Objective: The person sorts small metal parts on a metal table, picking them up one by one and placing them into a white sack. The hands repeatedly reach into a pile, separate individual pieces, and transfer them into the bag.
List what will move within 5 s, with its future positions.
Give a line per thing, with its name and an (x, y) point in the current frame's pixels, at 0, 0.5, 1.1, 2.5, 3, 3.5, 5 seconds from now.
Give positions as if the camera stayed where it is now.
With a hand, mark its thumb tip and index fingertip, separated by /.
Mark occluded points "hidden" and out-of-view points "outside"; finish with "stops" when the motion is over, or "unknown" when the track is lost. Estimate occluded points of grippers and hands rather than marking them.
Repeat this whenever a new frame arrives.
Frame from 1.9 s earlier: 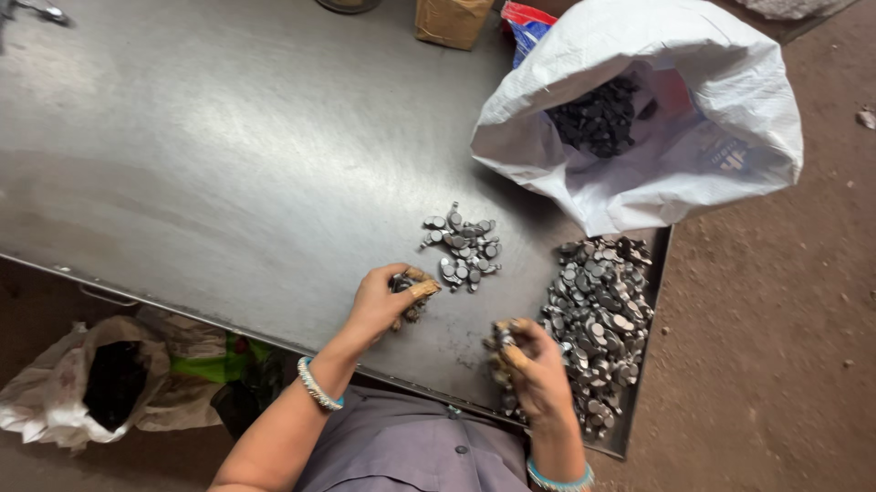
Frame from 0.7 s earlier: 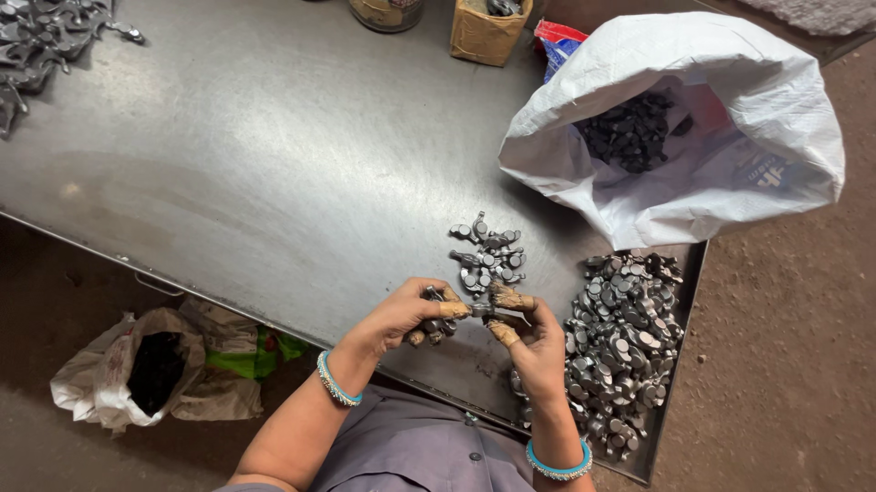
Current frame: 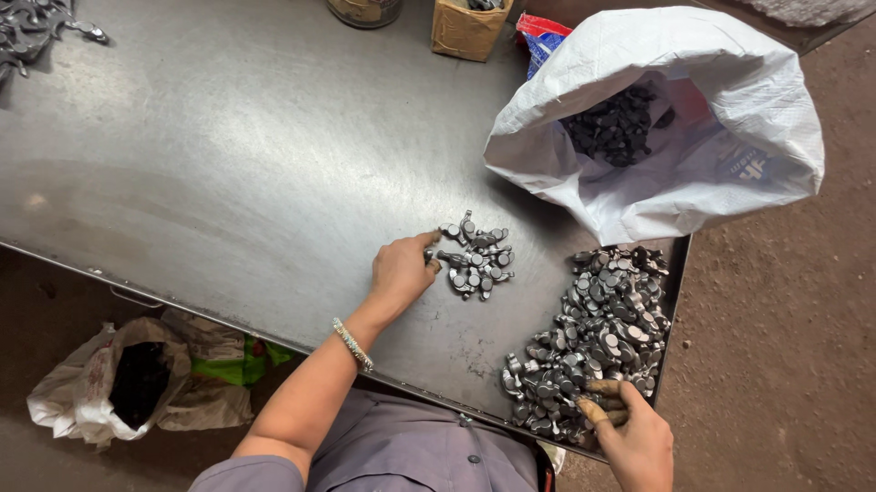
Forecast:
first handful of small metal parts: (430, 256) (431, 257) (407, 295) (422, 319) (423, 318) (423, 320) (435, 329)
small metal part: hidden hidden hidden (458, 281) (493, 311) (495, 314) hidden
left hand: (437, 263)/(437, 236) (439, 266)/(432, 256) (422, 301)/(416, 288) (418, 282)/(437, 294) (421, 283)/(442, 296) (421, 283)/(441, 297) (434, 291)/(459, 306)
right hand: (581, 403)/(593, 387) (550, 345)/(562, 328) (441, 309)/(436, 269) (455, 298)/(457, 270) (506, 318)/(509, 287) (505, 324)/(510, 285) (530, 302)/(521, 314)

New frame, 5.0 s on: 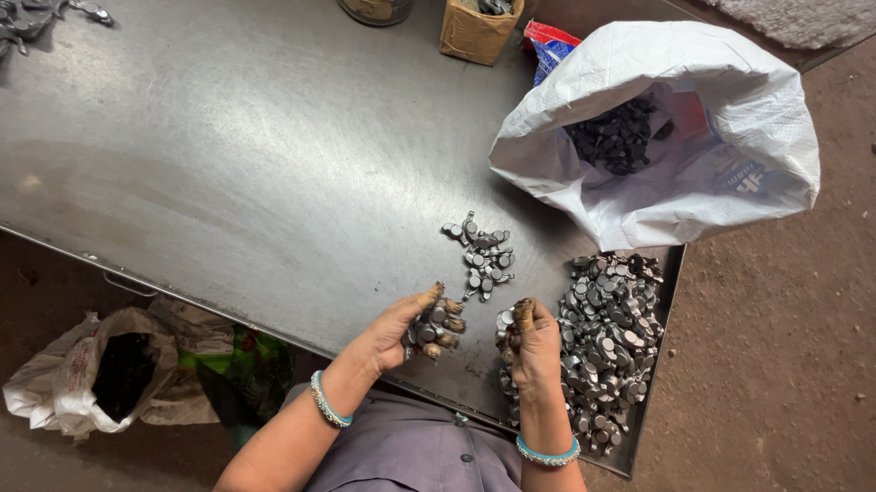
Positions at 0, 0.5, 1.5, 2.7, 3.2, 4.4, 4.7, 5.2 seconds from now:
first handful of small metal parts: (431, 328) (426, 321) (413, 310) (492, 267) hidden hidden hidden hidden
second handful of small metal parts: hidden hidden hidden hidden hidden hidden (432, 322) (421, 297)
left hand: (432, 290)/(456, 306) (422, 285)/(451, 298) (405, 270)/(434, 285) (494, 222)/(513, 242) (528, 227)/(528, 214) (447, 306)/(445, 279) (430, 292)/(453, 306) (444, 302)/(438, 290)
right hand: (526, 305)/(516, 316) (467, 302)/(475, 278) (511, 330)/(499, 309) (569, 363)/(590, 347) (559, 402)/(577, 386) (504, 329)/(502, 313) (478, 316)/(486, 292) (466, 328)/(485, 316)

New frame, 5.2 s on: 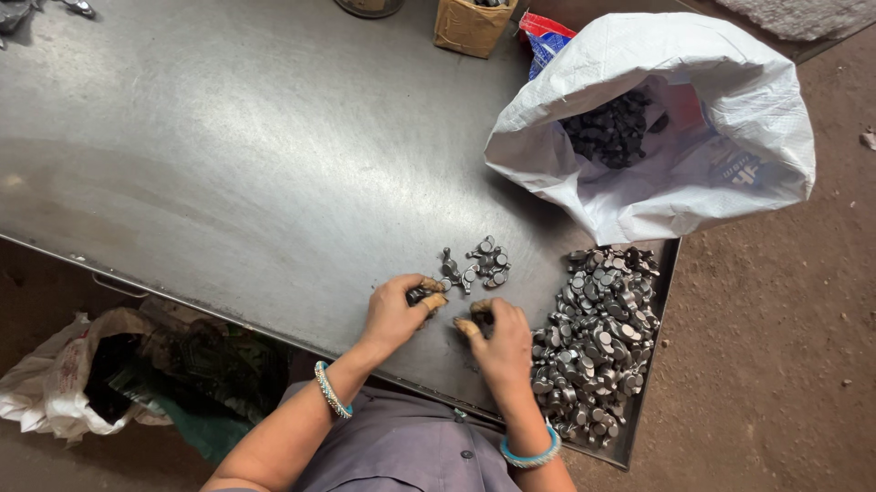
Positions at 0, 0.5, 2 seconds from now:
second handful of small metal parts: (418, 294) (446, 316) (437, 284)
left hand: (442, 298)/(435, 286) (472, 336)/(461, 306) (448, 269)/(445, 270)
right hand: (464, 323)/(483, 311) (492, 313)/(499, 297) (524, 347)/(540, 326)

